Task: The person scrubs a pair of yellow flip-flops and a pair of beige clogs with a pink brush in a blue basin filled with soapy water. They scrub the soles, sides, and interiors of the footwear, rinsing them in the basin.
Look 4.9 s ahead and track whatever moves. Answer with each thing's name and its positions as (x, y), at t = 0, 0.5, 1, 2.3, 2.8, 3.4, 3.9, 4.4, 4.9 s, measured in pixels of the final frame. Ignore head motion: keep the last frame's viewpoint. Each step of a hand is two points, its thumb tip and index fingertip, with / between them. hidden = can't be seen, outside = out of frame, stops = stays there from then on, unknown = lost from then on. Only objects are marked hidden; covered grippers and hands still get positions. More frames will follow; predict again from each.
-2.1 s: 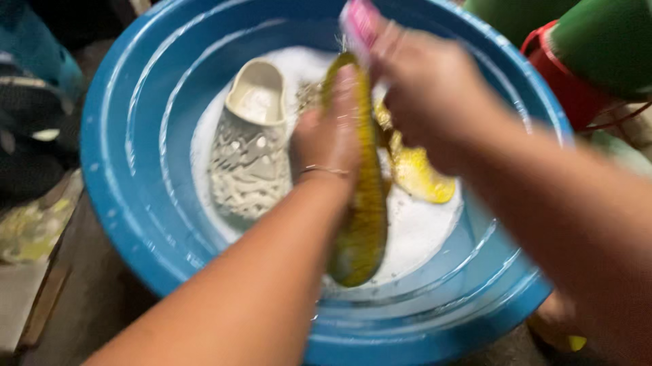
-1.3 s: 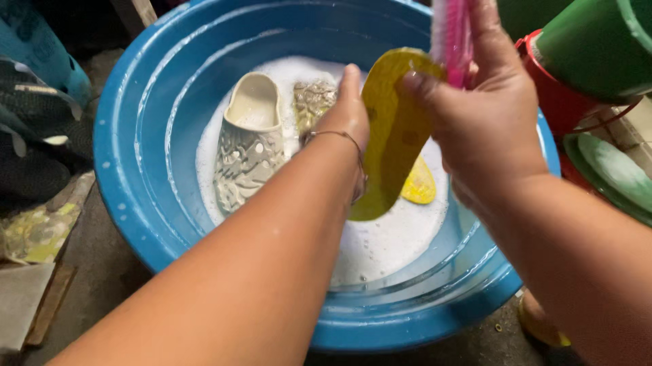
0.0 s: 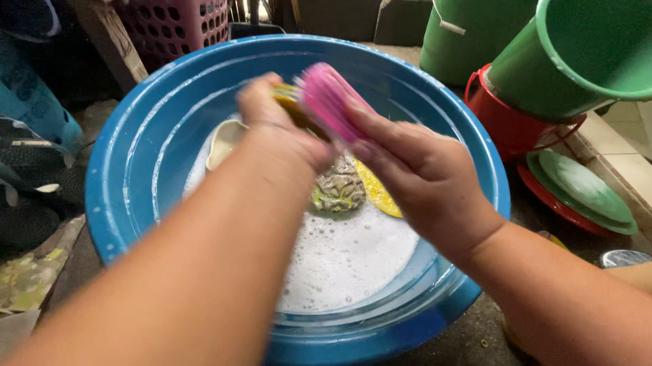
pink scrub brush: (334, 105) (324, 106) (323, 93) (353, 174) (368, 173) (385, 128) (367, 128) (303, 118) (314, 134)
yellow flip-flop: (295, 107) (322, 144) (313, 110) (327, 223) (329, 216) (355, 194) (344, 179) (320, 208) (322, 195)
left hand: (292, 78)/(318, 93) (276, 69)/(311, 73) (275, 63)/(323, 65) (343, 200)/(338, 216) (339, 193)/(336, 232) (347, 165)/(354, 199) (321, 115)/(333, 129) (258, 125)/(285, 127) (245, 104)/(265, 120)
right hand: (360, 153)/(353, 110) (362, 142)/(353, 107) (352, 126)/(339, 97) (361, 191)/(355, 174) (367, 194)/(365, 163) (379, 140)/(373, 113) (352, 189)/(365, 109) (330, 163)/(322, 128) (330, 193)/(317, 165)

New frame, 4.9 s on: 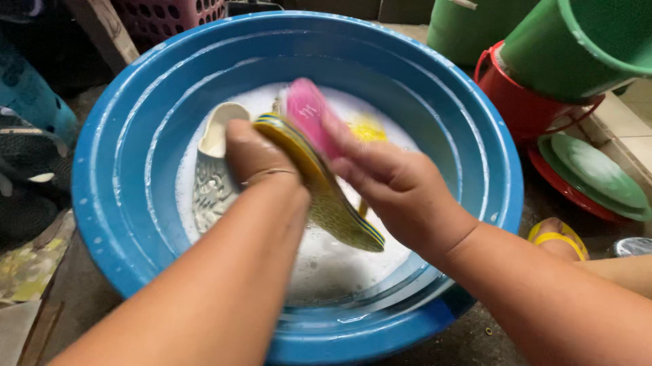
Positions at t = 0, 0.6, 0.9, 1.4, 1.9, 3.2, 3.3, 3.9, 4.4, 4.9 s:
pink scrub brush: (312, 122) (356, 213) (371, 188) (393, 151) (385, 170) (453, 80) (466, 72) (434, 107) (275, 150) (289, 141)
yellow flip-flop: (324, 185) (308, 208) (304, 197) (313, 201) (293, 172) (391, 30) (419, 15) hidden hidden hidden
yellow flip-flop: (367, 132) (367, 132) (367, 132) (364, 149) (358, 69) outside outside hidden hidden hidden
beige clog with green trim: (216, 168) (216, 168) (216, 168) (216, 168) (216, 168) (216, 168) (216, 168) (216, 168) (241, 133) (231, 141)
left hand: (239, 92)/(261, 108) (304, 209)/(261, 175) (305, 224)/(272, 202) (300, 189)/(265, 191) (271, 131)/(267, 140) (354, 96)/(328, 42) (343, 116)/(328, 80) (296, 153)/(280, 133) (255, 151)/(262, 174) (247, 147)/(255, 157)
right hand: (331, 185)/(317, 155) (384, 253)/(338, 216) (353, 223)/(344, 221) (363, 213)/(399, 168) (373, 147)/(362, 124) (455, 13)/(416, 34) outside/(442, 12) (442, 78)/(437, 83) (283, 184)/(263, 166) (325, 182)/(321, 174)

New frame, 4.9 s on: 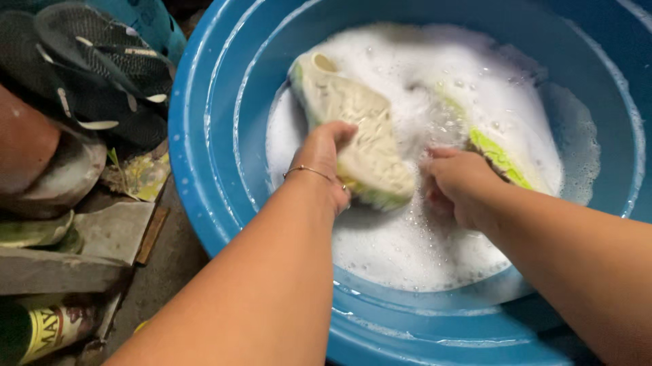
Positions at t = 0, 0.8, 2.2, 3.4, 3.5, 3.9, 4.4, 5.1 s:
pink scrub brush: (397, 109) (426, 92) (392, 113) (389, 111) (433, 113) (462, 201) (388, 88) (374, 69)
beige clog with green trim: (354, 132) (366, 111) (372, 126) (366, 131) (379, 129) (392, 124) (368, 134) (387, 148)
left hand: (348, 114)/(351, 122) (322, 91)/(367, 85) (333, 98)/(376, 104) (348, 104)/(383, 104) (370, 91)/(411, 94) (382, 85)/(416, 97) (351, 88)/(400, 99) (353, 92)/(397, 103)
right hand: (427, 161)/(422, 149) (433, 123)/(437, 137) (435, 145)/(420, 125) (406, 134)/(404, 117) (427, 131)/(421, 121) (453, 172)/(448, 157) (405, 110)/(386, 109) (386, 95)/(367, 85)

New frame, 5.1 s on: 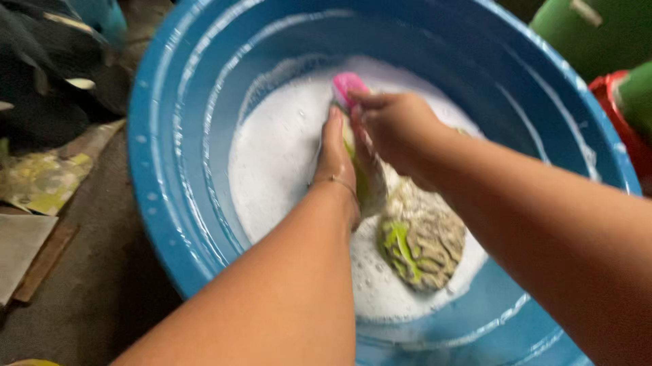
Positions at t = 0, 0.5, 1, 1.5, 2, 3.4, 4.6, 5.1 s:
pink scrub brush: (351, 94) (424, 107) (421, 209) (401, 147) (417, 136) (404, 96) (331, 149) (316, 130)
beige clog with green trim: (365, 168) (382, 130) (364, 198) (365, 181) (328, 131) (307, 104) (357, 133) (342, 120)
left hand: (328, 112)/(363, 129) (367, 107)/(388, 120) (351, 144)/(382, 167) (349, 99)/(363, 117) (285, 89)/(265, 133) (302, 67)/(254, 114) (315, 149)/(341, 147) (322, 137)/(330, 134)
right hand: (361, 119)/(342, 107) (418, 114)/(421, 100) (379, 181)/(382, 179) (400, 170)/(388, 130) (415, 147)/(409, 135) (413, 127)/(398, 110) (348, 188)/(328, 157) (331, 158)/(316, 120)

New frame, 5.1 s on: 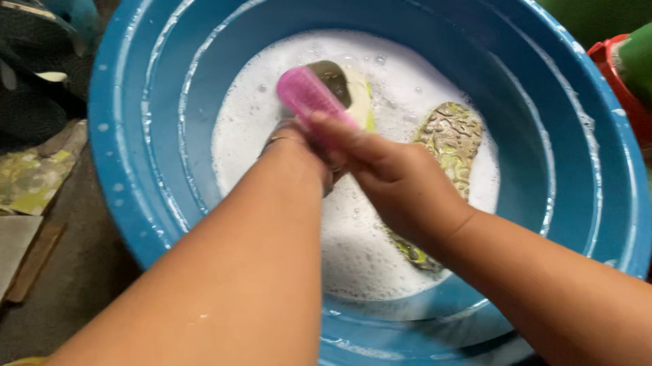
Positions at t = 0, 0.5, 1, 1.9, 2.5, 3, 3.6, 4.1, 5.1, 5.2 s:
pink scrub brush: (314, 104) (401, 125) (395, 80) (406, 193) (358, 77) (338, 51) (378, 88) (386, 100) (390, 107) (383, 102)
beige clog with green trim: (341, 97) (338, 113) (351, 116) (346, 108) (342, 102) (337, 92) (362, 122) (368, 151) (367, 129) (364, 133)
left hand: (320, 115)/(328, 112) (314, 129)/(328, 130) (348, 128)/(367, 135) (330, 84)/(345, 108) (330, 74)/(352, 105) (316, 67)/(346, 94) (336, 93)/(351, 115) (350, 122)/(368, 145) (344, 119)/(371, 155) (346, 107)/(378, 144)
right hand: (330, 135)/(313, 93) (408, 135)/(405, 118) (392, 100)/(383, 79) (390, 163)/(386, 184) (365, 97)/(352, 84) (359, 92)/(348, 82) (375, 95)/(370, 88) (397, 124)/(382, 110) (360, 146)/(383, 93) (367, 151)/(388, 91)

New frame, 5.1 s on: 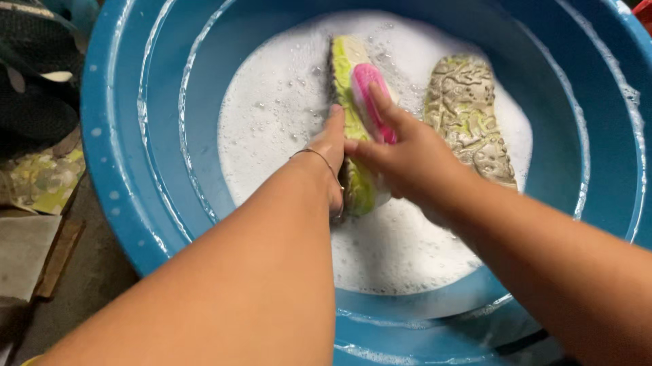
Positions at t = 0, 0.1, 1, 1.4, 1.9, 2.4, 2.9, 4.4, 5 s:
pink scrub brush: (374, 104) (367, 99) (332, 137) (330, 29) outside (426, 83) (382, 129) (403, 28) (376, 64)
beige clog with green trim: (357, 127) (353, 132) (326, 156) (351, 132) (374, 141) (372, 115) (345, 177) (328, 123) (320, 138)
left hand: (333, 119)/(366, 152) (332, 106)/(372, 141) (290, 98)/(313, 124) (312, 65)/(319, 89) (373, 81)/(321, 84) (353, 68)/(363, 62) (343, 109)/(327, 104) (346, 69)/(369, 76) (321, 60)/(380, 65)
right hand: (344, 148)/(367, 89) (354, 152)/(374, 86) (343, 156)/(328, 136) (344, 60)/(335, 55) (369, 27)/(359, 29) (401, 19)/(387, 41) (373, 139)/(379, 111) (408, 57)/(401, 34) (374, 91)/(374, 63)

